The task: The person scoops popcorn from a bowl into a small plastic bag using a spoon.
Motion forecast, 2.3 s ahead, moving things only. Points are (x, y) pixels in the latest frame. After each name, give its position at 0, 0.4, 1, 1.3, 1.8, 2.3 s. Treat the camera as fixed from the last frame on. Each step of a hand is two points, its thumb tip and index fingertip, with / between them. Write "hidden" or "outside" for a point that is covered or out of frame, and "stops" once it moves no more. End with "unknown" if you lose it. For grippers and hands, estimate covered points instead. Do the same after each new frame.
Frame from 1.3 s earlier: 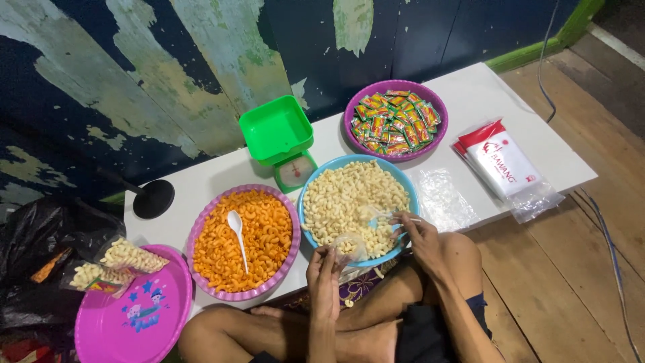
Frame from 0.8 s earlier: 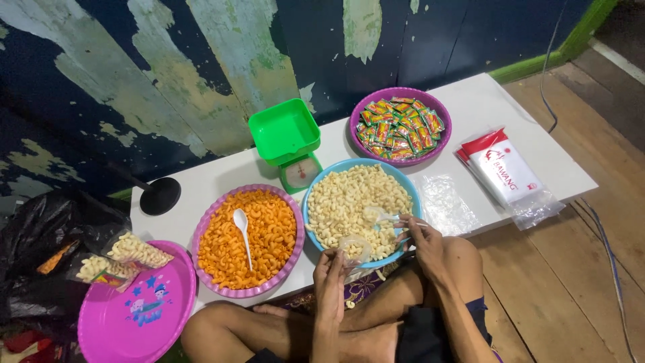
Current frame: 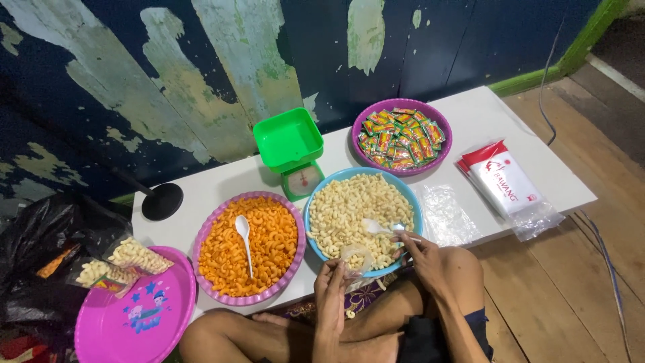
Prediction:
right hand: (404, 237)/(395, 232) (405, 248)/(395, 245) (398, 246)/(393, 239) (413, 240)/(402, 235) stops

